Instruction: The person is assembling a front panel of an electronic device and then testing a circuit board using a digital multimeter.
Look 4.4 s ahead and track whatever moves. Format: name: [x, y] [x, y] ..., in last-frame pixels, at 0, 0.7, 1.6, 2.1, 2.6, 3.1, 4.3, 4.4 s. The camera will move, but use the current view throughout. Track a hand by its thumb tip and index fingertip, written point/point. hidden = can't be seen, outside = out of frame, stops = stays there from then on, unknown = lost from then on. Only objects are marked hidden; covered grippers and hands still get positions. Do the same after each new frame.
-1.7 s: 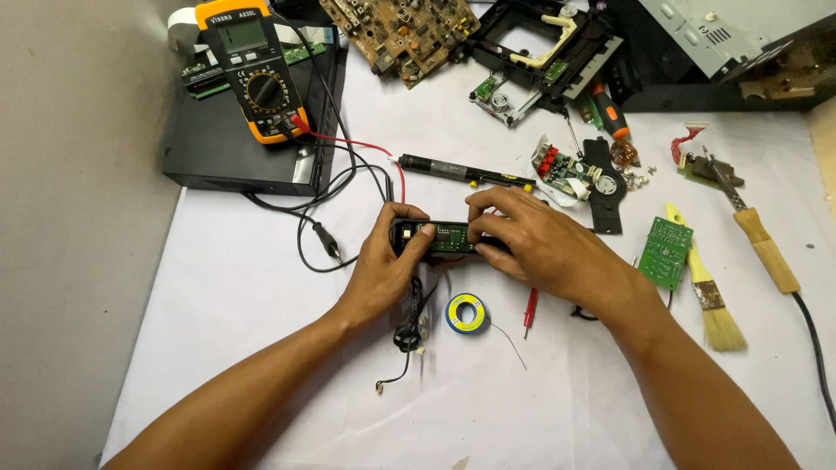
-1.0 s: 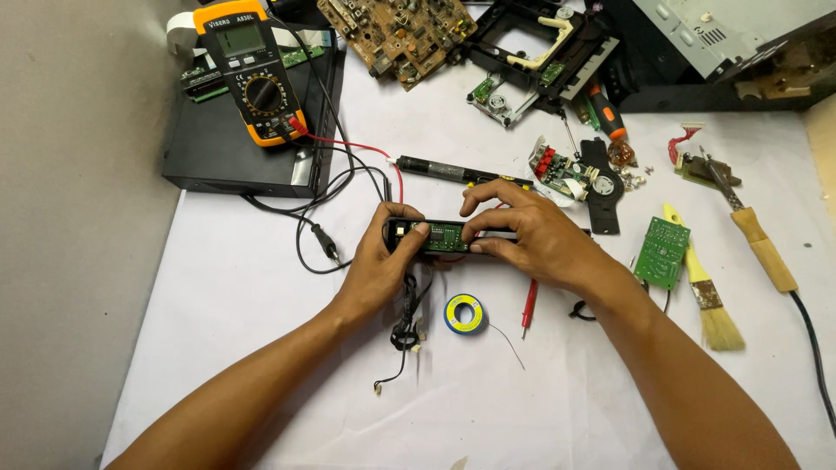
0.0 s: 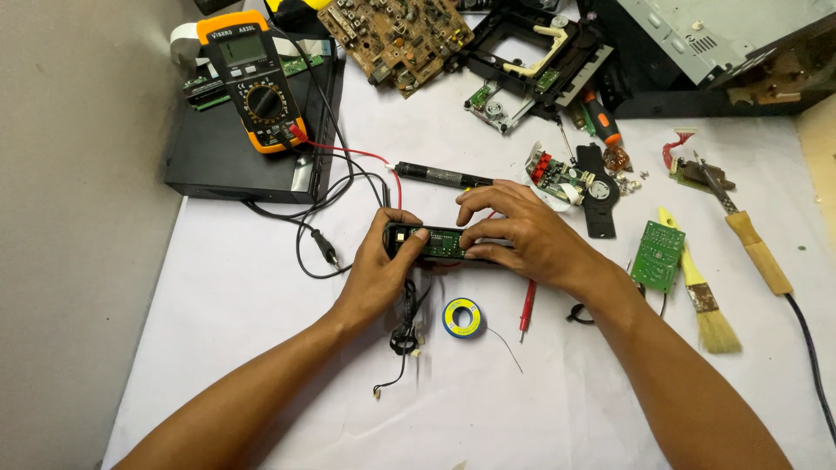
left hand: [424, 231]/[418, 224] [439, 236]/[434, 230] [439, 237]/[434, 230] [435, 236]/[430, 229] [424, 236]/[418, 231] [440, 237]/[435, 232] stops

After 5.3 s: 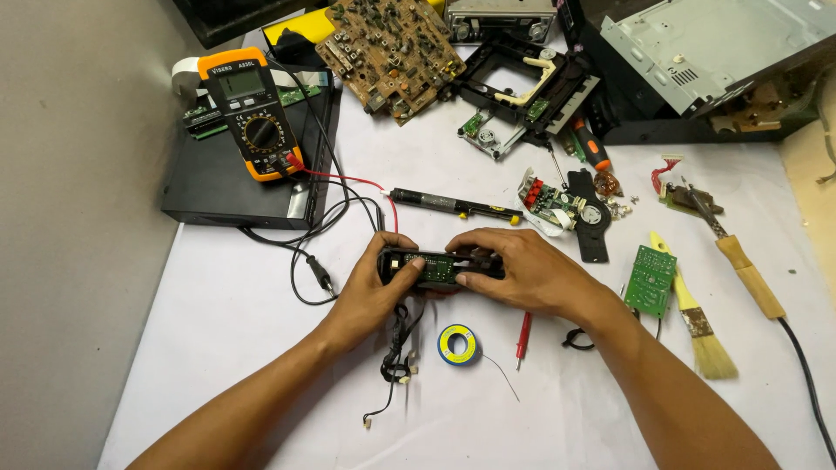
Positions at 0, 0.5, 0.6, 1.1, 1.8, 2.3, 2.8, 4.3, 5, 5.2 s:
long black front panel with green circuit board: [478, 268] [478, 269] [479, 268] [479, 272] [481, 271] [481, 272] [458, 230] [424, 209] [429, 214] [437, 222]
small black-handled screwdriver: hidden hidden hidden hidden hidden hidden [507, 248] [659, 212] [618, 214] [617, 212]
left hand: [424, 263]/[416, 250] [442, 270]/[432, 254] [443, 273]/[433, 257] [444, 277]/[435, 261] [433, 275]/[427, 255] [426, 270]/[421, 255] [399, 242]/[391, 226] [366, 233]/[352, 226] [371, 234]/[358, 225] [381, 239]/[367, 227]
right hand: [461, 279]/[448, 245] [464, 279]/[451, 249] [465, 278]/[451, 249] [463, 272]/[456, 256] [461, 271]/[453, 251] [460, 271]/[459, 254] [523, 191]/[527, 170] [649, 211]/[656, 215] [629, 222]/[618, 212] [629, 217]/[620, 208]

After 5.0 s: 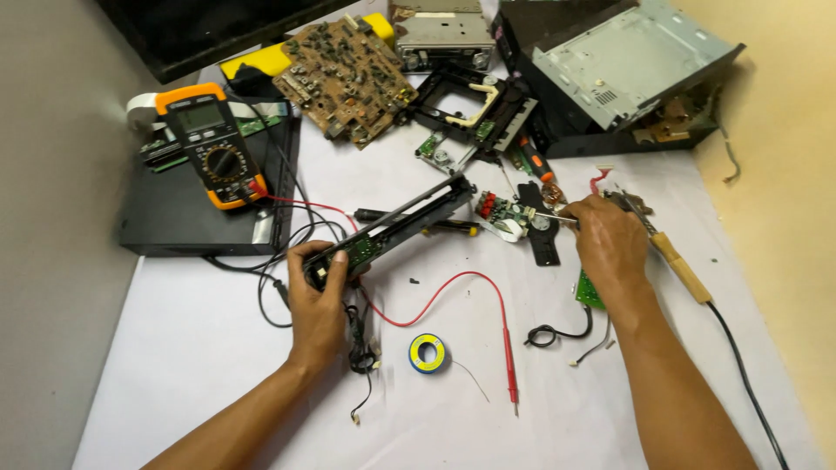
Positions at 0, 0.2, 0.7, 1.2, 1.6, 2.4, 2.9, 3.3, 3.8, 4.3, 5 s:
long black front panel with green circuit board: [392, 230] [400, 237] [406, 239] [425, 254] [413, 239] [403, 241] [401, 239] [403, 240] [404, 242] [415, 247] [410, 252]
small black-handled screwdriver: [567, 219] [566, 218] [567, 222] [512, 259] [489, 293] [557, 241] [598, 213] [571, 211] [567, 212] [507, 243] [433, 264]
left hand: [337, 253]/[325, 244] [347, 256]/[334, 246] [351, 258]/[343, 253] [374, 270]/[363, 259] [360, 263]/[348, 251] [351, 259]/[338, 251] [350, 259]/[337, 252] [351, 259]/[338, 251] [355, 260]/[341, 250] [364, 262]/[352, 253] [371, 269]/[357, 257]
right hand: [576, 225]/[566, 217] [577, 221]/[568, 214] [559, 223]/[551, 211] [479, 274]/[470, 265] [458, 296]/[455, 282] [565, 249]/[559, 231] [595, 214]/[589, 203] [569, 215]/[556, 201] [565, 220]/[565, 213] [472, 250]/[474, 236] [404, 269]/[401, 257]

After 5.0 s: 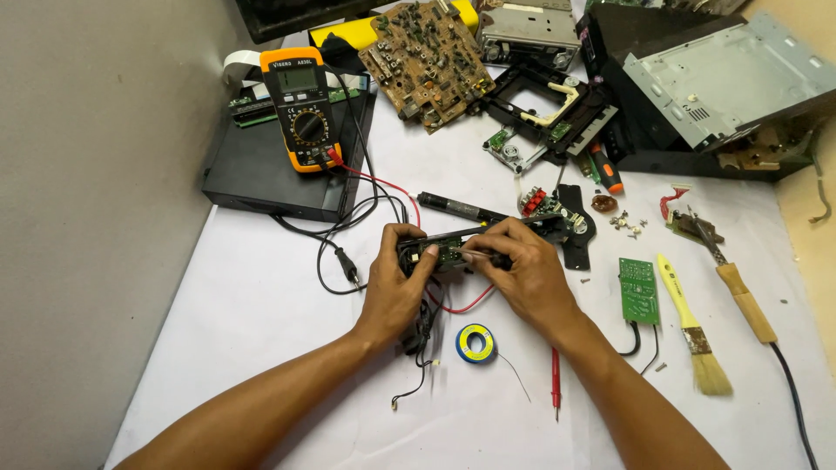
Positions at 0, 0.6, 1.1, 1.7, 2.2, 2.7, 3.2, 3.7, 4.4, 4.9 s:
long black front panel with green circuit board: [475, 243] [478, 247] [476, 244] [479, 247] [466, 225] [462, 214] [463, 214] [462, 214] [470, 197] [469, 200]
small black-handled screwdriver: [494, 258] [495, 252] [495, 257] [489, 253] [525, 237] [492, 242] [492, 244] [479, 252] [491, 241] [495, 238]
left hand: [435, 253]/[422, 239] [438, 255]/[425, 243] [436, 256]/[425, 244] [439, 258]/[426, 244] [423, 248]/[410, 237] [418, 246]/[403, 235] [419, 245]/[404, 233] [419, 246]/[404, 235] [435, 243]/[417, 229] [441, 241]/[420, 224]
right hand: [465, 258]/[463, 246] [471, 252]/[465, 243] [485, 255]/[469, 249] [470, 257]/[471, 246] [516, 241]/[509, 207] [482, 250]/[482, 231] [482, 251]/[481, 234] [475, 260]/[473, 245] [477, 248]/[489, 228] [483, 241]/[487, 228]

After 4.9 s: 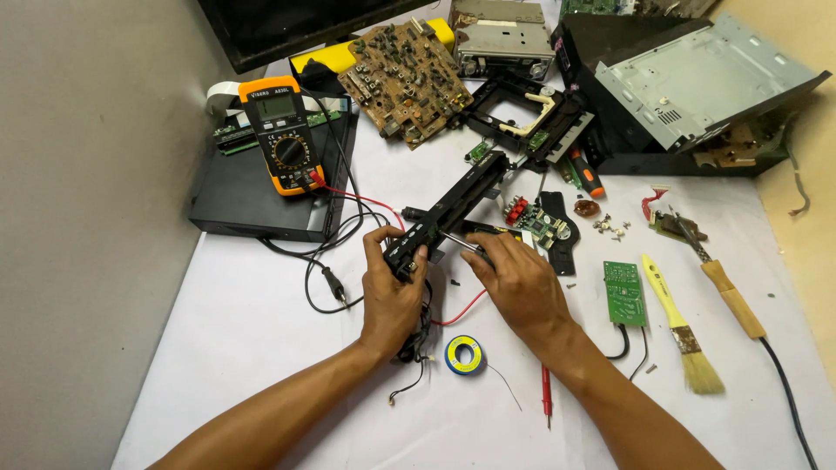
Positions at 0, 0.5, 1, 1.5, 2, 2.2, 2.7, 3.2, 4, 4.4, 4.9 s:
right hand: [464, 253]/[468, 239] [476, 244]/[483, 237] [465, 251]/[480, 232] [465, 250]/[487, 245] [470, 242]/[486, 239] [469, 243]/[484, 238] [467, 247]/[477, 239] [470, 256]/[487, 250] [469, 250]/[481, 236] [468, 252]/[484, 238] [469, 244]/[478, 242]

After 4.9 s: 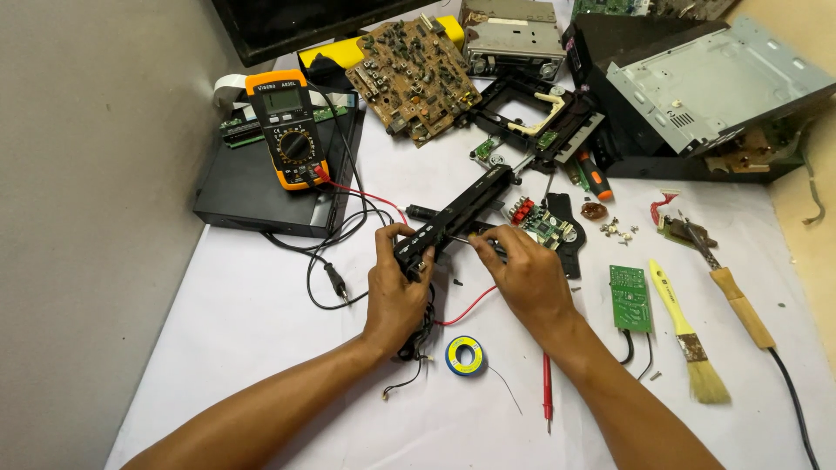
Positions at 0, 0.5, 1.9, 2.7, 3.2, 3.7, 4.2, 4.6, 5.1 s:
long black front panel with green circuit board: [455, 215] [454, 215] [455, 215] [459, 218] [464, 221] [466, 223] [464, 214] [408, 134] [405, 174]
small black-handled screwdriver: [486, 243] [486, 248] [479, 260] [487, 260] [490, 260] [492, 260] [491, 259] [489, 268] [479, 272]
red multimeter probe: [547, 388] [557, 399] stops
left hand: [427, 256]/[412, 238] [426, 253]/[408, 237] [427, 255]/[411, 238] [434, 258]/[418, 238] [440, 259]/[426, 240] [439, 258]/[427, 240] [435, 253]/[419, 234] [354, 170]/[328, 154] [371, 193]/[354, 172]
right hand: [473, 244]/[483, 242] [470, 252]/[487, 229] [466, 263]/[479, 252] [471, 251]/[470, 240] [470, 257]/[463, 244] [471, 256]/[465, 243] [472, 251]/[466, 237] [470, 265]/[461, 255] [468, 275]/[458, 258]

